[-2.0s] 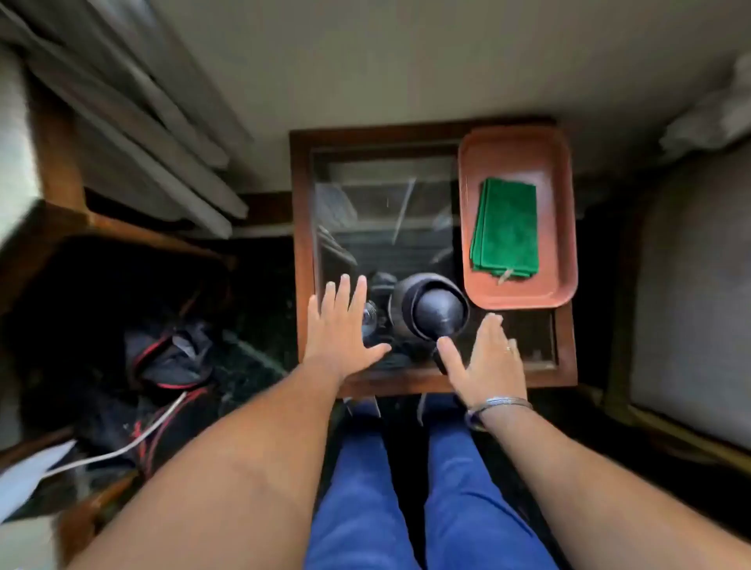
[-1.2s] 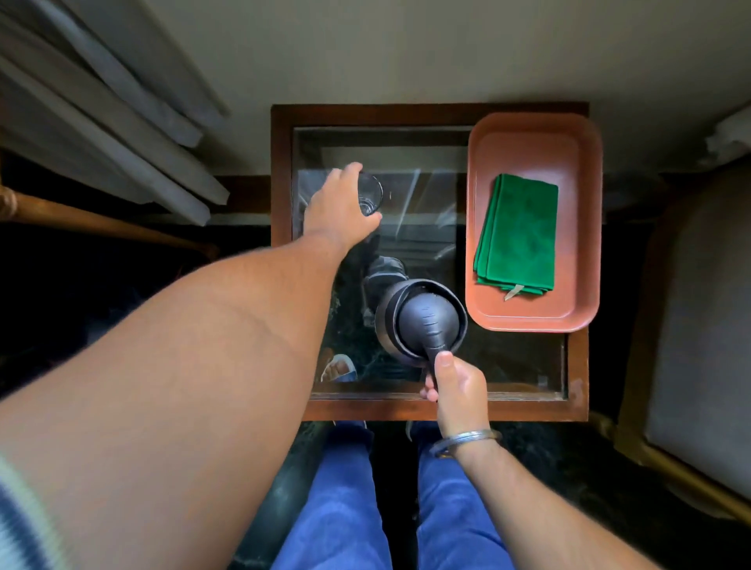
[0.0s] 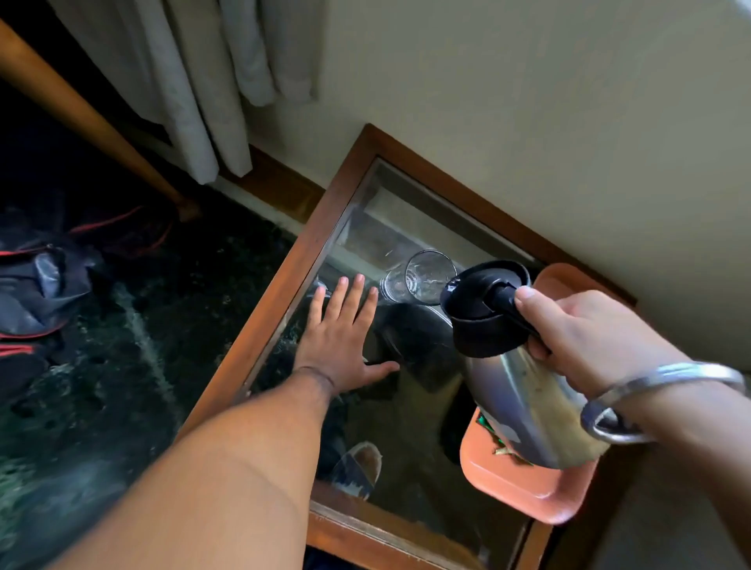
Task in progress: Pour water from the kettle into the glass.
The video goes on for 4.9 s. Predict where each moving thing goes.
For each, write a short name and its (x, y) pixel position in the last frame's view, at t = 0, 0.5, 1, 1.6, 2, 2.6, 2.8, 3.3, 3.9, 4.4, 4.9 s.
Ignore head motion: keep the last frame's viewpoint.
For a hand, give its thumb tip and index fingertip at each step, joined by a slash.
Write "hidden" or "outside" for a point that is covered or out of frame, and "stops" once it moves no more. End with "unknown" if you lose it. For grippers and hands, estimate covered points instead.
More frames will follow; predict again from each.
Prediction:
steel kettle with black lid and handle: (516, 374) (525, 353) (537, 344) (544, 342) (560, 340) (555, 332) (555, 331) (557, 324) (562, 320) (569, 317) (569, 316)
right hand: (514, 282)/(544, 358) (475, 263)/(518, 317) (468, 261)/(523, 300) (475, 258)/(530, 297) (479, 254)/(535, 294) (466, 250)/(524, 287) (462, 251)/(521, 288) (460, 248)/(518, 280) (464, 252)/(510, 276) (466, 248)/(509, 267) (464, 247)/(509, 266)

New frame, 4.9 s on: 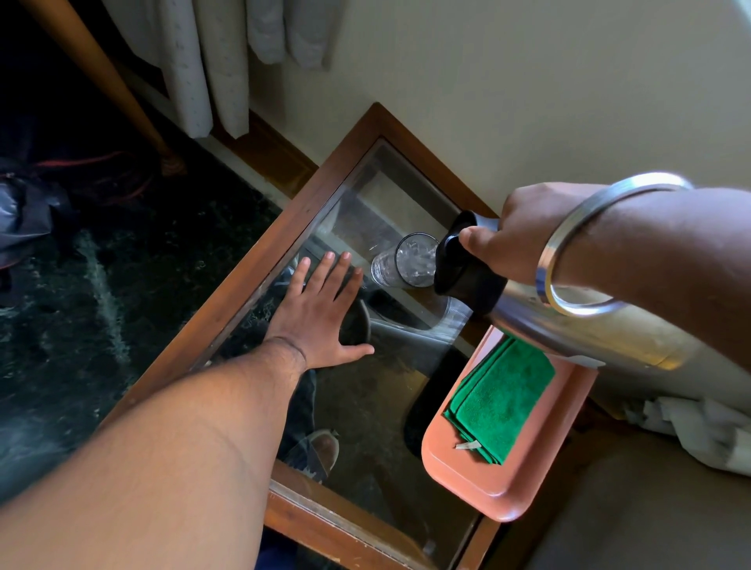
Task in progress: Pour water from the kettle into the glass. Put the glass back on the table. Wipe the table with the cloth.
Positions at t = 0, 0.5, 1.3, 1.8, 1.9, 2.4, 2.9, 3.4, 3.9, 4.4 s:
clear drinking glass: (406, 262) (406, 262) (406, 262) (420, 260) (418, 262) (307, 368) (286, 398) (274, 410) stops
steel kettle with black lid and handle: (552, 314) (549, 316) (438, 368) (380, 422) (376, 433) (368, 428) (373, 442) stops
folded green cloth: (500, 398) (500, 398) (500, 398) (500, 398) (500, 398) (500, 398) (500, 398) (515, 394) (508, 365) (433, 308)
left hand: (373, 344)/(351, 265) (374, 344)/(352, 262) (371, 321)/(378, 223) (424, 311)/(447, 243) (420, 306)/(445, 250) (318, 429)/(346, 361) (316, 433)/(328, 352) (344, 303)/(351, 237) (337, 305)/(346, 240) (337, 305)/(346, 241)
right hand: (463, 229)/(504, 255) (465, 228)/(521, 261) (577, 298)/(491, 363) (452, 539)/(394, 542) (433, 561)/(381, 563) (394, 545)/(357, 563) (487, 525)/(454, 511) (487, 353)/(521, 347) (526, 338)/(535, 325) (412, 277)/(439, 248)

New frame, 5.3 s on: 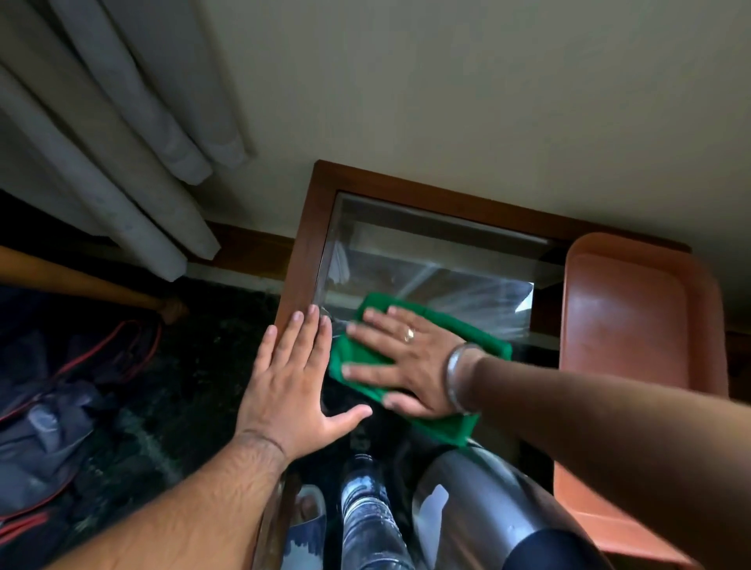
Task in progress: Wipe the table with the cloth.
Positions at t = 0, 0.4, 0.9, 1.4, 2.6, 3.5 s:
folded green cloth: (420, 368) (436, 381) (489, 303) (496, 351) (414, 335) (578, 356)
left hand: (367, 410)/(322, 321) (370, 415)/(324, 321) (367, 418)/(320, 322) (367, 413)/(320, 323) (370, 421)/(322, 322) (535, 298)/(538, 272)
right hand: (382, 390)/(347, 355) (416, 415)/(370, 392) (444, 286)/(448, 247) (442, 343)/(456, 292) (374, 352)/(344, 316) (585, 377)/(585, 372)

